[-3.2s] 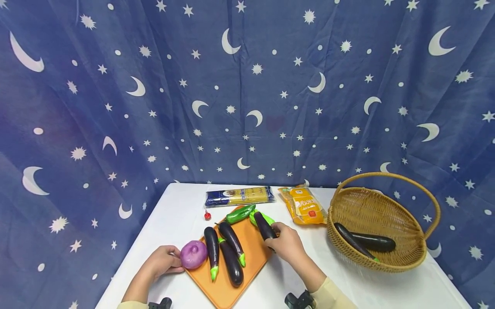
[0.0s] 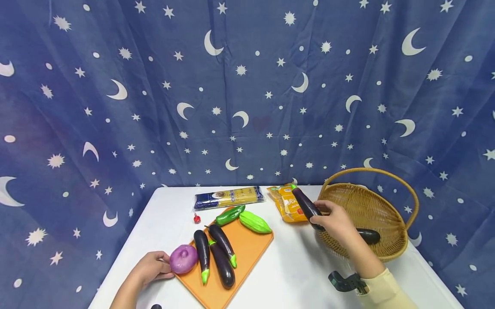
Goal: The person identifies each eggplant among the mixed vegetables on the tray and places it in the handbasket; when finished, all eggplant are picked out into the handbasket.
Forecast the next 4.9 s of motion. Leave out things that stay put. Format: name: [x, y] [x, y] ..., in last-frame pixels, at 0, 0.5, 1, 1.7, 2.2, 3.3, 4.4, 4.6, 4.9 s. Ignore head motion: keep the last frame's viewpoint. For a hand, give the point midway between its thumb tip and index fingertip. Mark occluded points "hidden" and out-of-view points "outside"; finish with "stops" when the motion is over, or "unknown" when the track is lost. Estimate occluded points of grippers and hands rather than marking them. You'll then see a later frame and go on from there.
dark purple eggplant: [308, 208] [321, 210] [333, 213] [351, 223] [357, 226] [358, 235] [357, 240] stops
right hand: [312, 212] [324, 213] [335, 218] [354, 226] [358, 229] [357, 225] [312, 206] [305, 205] [298, 205]

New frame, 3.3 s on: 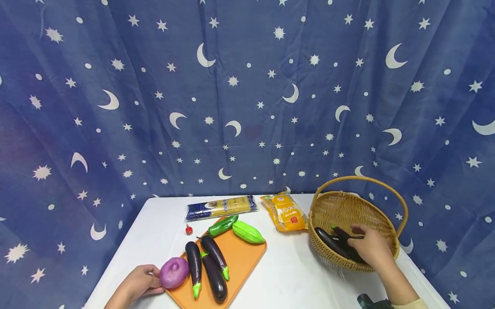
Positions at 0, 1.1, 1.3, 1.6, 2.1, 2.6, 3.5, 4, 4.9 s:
right hand: [349, 233] [305, 215] [297, 214] [290, 214] [275, 216] [261, 221] [241, 233] [232, 240] [222, 251]

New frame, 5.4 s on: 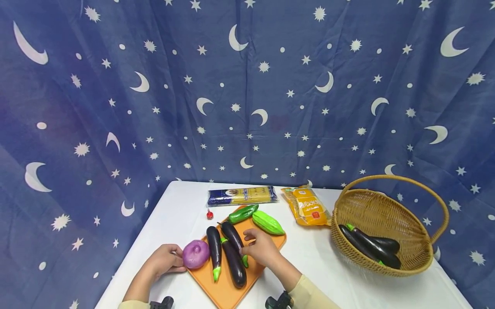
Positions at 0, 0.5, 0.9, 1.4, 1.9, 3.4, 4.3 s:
dark purple eggplant: [235, 240] [236, 241] [235, 240] [235, 241] [237, 239] [246, 229] [263, 219]
right hand: [241, 243] [239, 246] [239, 246] [240, 247] [241, 248] [253, 238] [270, 228]

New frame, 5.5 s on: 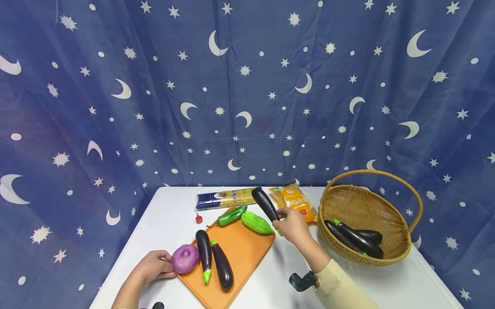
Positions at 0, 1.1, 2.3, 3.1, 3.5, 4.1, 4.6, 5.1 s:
dark purple eggplant: [268, 208] [287, 206] [314, 208] [335, 211] [347, 214] [354, 218] [355, 221] [353, 228]
right hand: [275, 217] [294, 216] [320, 220] [342, 221] [353, 224] [361, 229] [363, 232] [362, 236]

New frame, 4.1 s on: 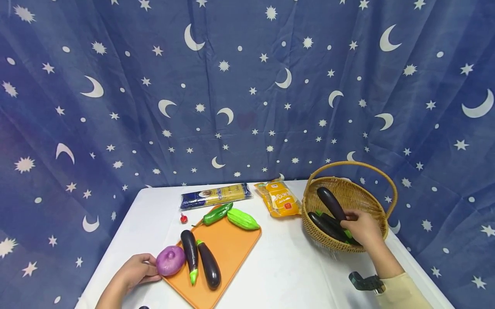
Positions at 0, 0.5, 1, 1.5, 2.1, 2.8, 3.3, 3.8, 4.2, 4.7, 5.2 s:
dark purple eggplant: [335, 209] [336, 211] [334, 218] [332, 220] stops
right hand: [343, 218] [344, 221] [344, 225] [344, 227] [342, 213] [325, 199] [309, 198] [293, 197] [278, 199] [259, 207] [241, 219]

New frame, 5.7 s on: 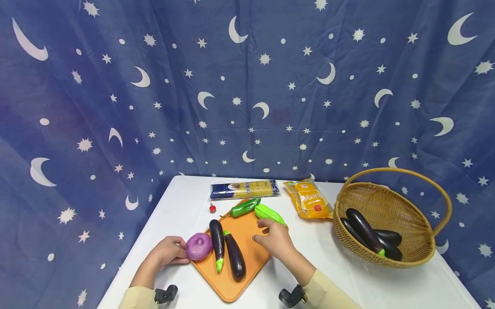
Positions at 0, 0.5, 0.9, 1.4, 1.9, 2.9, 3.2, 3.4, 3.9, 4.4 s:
dark purple eggplant: [235, 255] [235, 255] [235, 255] [234, 256] [237, 253] [259, 224] [265, 216] [272, 213] [290, 207] [313, 203]
right hand: [254, 230] [244, 242] [240, 247] [233, 255] [239, 252] [262, 227] [268, 220] [276, 216] [294, 210] [316, 207]

